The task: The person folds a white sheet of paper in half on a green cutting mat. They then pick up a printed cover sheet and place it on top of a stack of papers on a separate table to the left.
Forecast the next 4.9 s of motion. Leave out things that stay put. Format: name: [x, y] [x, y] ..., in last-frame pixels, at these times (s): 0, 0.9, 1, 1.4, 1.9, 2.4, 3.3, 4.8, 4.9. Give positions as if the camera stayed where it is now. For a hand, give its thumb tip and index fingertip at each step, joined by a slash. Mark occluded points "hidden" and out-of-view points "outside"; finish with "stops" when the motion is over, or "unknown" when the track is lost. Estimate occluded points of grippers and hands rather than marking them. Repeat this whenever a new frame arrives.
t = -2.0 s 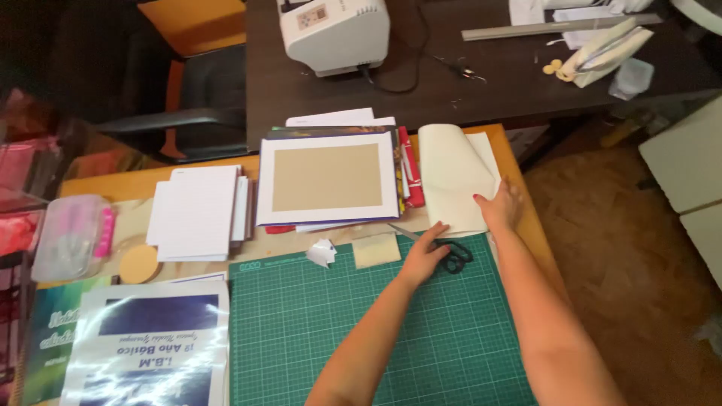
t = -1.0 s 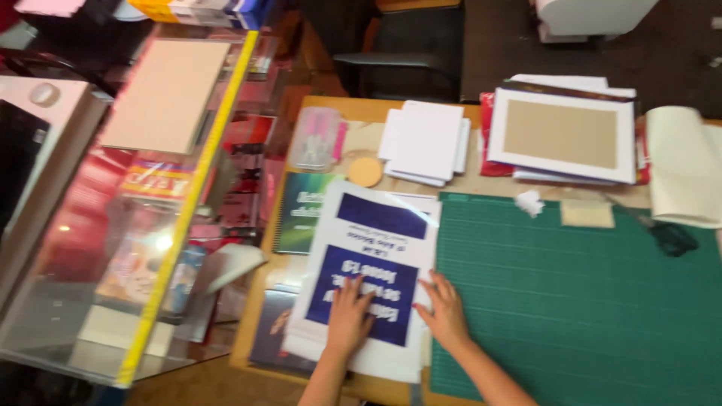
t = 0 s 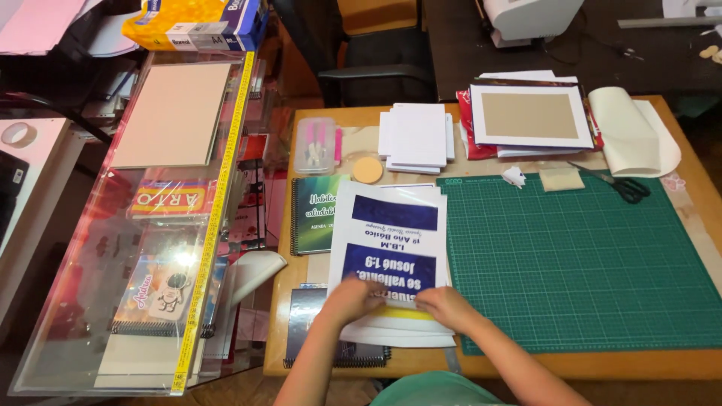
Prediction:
blue printed adhesive cover sheet with white backing: [393, 248] [490, 274] [500, 276] [520, 269] [525, 256] [540, 251] [546, 246] stops
left hand: [382, 303]/[385, 292] [437, 292]/[427, 286] [447, 291]/[437, 288] [460, 281]/[449, 283] [476, 291]/[478, 308] [507, 267]/[512, 276] [521, 254]/[523, 267] [519, 259]/[521, 272] [521, 263]/[523, 271]
right hand: [417, 307]/[418, 310] [571, 266]/[575, 260] [583, 267]/[589, 261] [490, 312]/[490, 303] [479, 306]/[481, 302] [516, 275]/[516, 273] [525, 258]/[522, 261] [522, 264]/[522, 269] [523, 265]/[524, 270]

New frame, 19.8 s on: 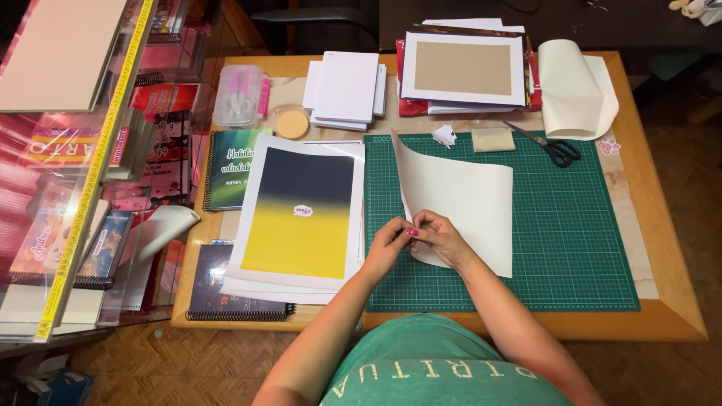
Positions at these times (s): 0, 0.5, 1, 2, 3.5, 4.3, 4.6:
blue printed adhesive cover sheet with white backing: [457, 206] [457, 212] [458, 225] [457, 213] [457, 207] stops
left hand: [414, 231]/[417, 236] [377, 245]/[376, 247] [376, 256]/[369, 258] [390, 243]/[387, 216] [393, 239]/[385, 207] [395, 247]/[380, 201] [396, 247]/[378, 197]
right hand: [408, 233]/[412, 230] [436, 228]/[437, 225] [430, 228]/[433, 226] [391, 214]/[396, 206] [418, 191]/[420, 192] [386, 207]/[383, 209] [411, 196]/[413, 187]

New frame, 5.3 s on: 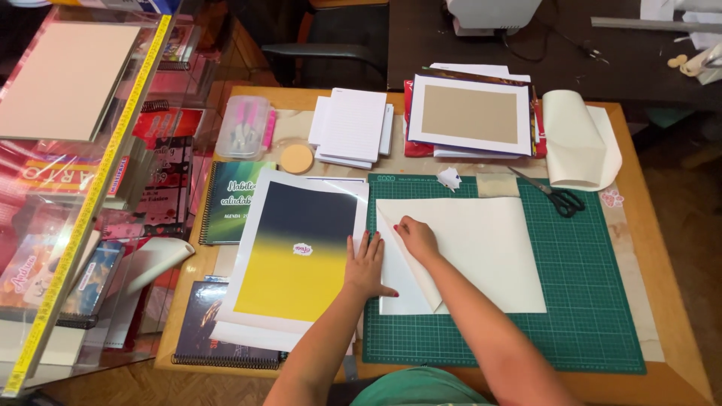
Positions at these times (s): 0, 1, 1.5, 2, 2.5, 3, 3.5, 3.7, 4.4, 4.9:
left hand: [400, 297]/[382, 242] [387, 256]/[391, 242] [391, 266]/[387, 225] [392, 266]/[385, 224] [392, 264]/[384, 222] [393, 264]/[384, 221] [391, 263]/[385, 220] [393, 264]/[385, 222] [384, 261]/[375, 220] [384, 261]/[375, 220]
right hand: [396, 228]/[398, 230] [401, 230]/[402, 233] [388, 223]/[392, 225] [418, 218]/[420, 223] [473, 227]/[474, 231] [541, 236]/[541, 242] [599, 240]/[600, 244] [549, 226]/[559, 220] [505, 247]/[523, 231] [485, 248]/[515, 229]

